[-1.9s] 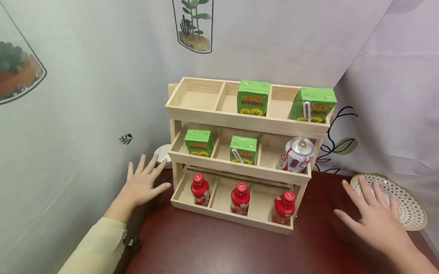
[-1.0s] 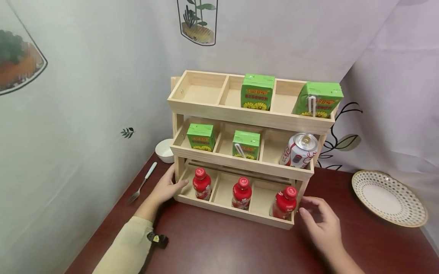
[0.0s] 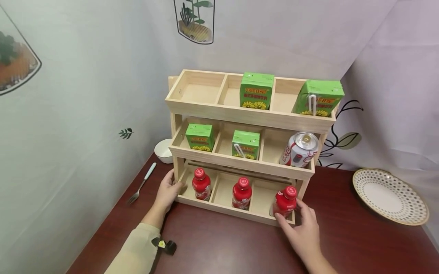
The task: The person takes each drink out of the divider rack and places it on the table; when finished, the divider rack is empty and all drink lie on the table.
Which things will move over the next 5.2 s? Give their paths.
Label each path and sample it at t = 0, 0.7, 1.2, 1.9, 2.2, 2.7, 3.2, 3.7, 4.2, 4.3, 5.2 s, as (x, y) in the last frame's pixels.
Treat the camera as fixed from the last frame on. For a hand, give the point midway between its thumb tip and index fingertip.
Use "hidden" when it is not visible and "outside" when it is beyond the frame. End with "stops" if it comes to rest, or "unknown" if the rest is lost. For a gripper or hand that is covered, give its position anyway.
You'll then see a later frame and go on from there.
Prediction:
red drink bottle: (285, 202) (284, 202) (296, 202) (318, 202) (322, 203) (321, 199) (318, 196) (320, 190) (320, 183) (320, 181) (319, 169)
right hand: (283, 211) (282, 210) (290, 208) (314, 210) (320, 210) (318, 207) (316, 203) (319, 197) (317, 191) (317, 188) (314, 176)

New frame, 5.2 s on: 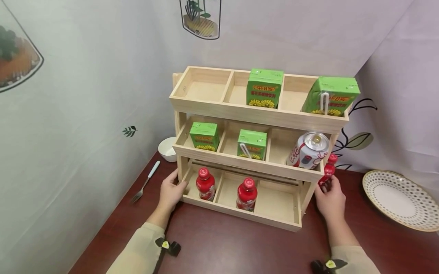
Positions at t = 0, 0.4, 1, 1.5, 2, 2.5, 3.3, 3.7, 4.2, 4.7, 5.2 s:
right hand: (322, 177) (323, 179) (325, 178) (337, 176) (332, 180) (307, 194) (255, 200) (244, 197) (243, 198) (245, 197) (248, 199)

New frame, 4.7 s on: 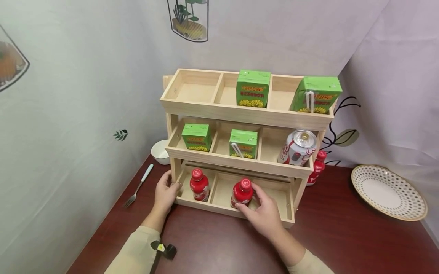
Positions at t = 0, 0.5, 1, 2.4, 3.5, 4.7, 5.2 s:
red drink bottle: (242, 193) (244, 195) (254, 197) (343, 175) (345, 178) (339, 175) (338, 172)
right hand: (238, 196) (241, 198) (252, 200) (348, 177) (348, 177) (341, 180) (341, 181)

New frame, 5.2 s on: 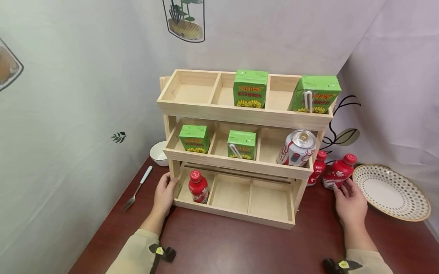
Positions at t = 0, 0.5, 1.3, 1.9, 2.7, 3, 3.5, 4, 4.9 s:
right hand: (342, 181) (350, 186) (316, 202) (280, 209) (248, 206) (232, 206) (212, 204) (201, 197) (195, 192)

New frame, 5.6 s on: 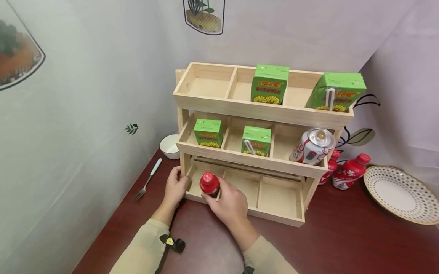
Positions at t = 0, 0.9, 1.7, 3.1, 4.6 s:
red drink bottle: (210, 186) (215, 187) (213, 209) (269, 233) (330, 225)
right hand: (205, 188) (210, 189) (207, 211) (264, 237) (327, 228)

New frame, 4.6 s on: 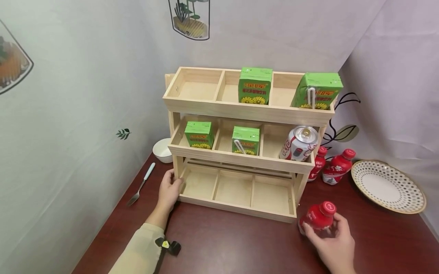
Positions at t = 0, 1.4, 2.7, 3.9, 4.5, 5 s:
red drink bottle: (318, 218) (318, 182) (309, 190) stops
silver Diet Coke can: (299, 144) (299, 144) (299, 144) (301, 144) (300, 144) (319, 147)
right hand: (317, 223) (312, 189) (323, 185) (300, 140) (298, 144) (321, 145)

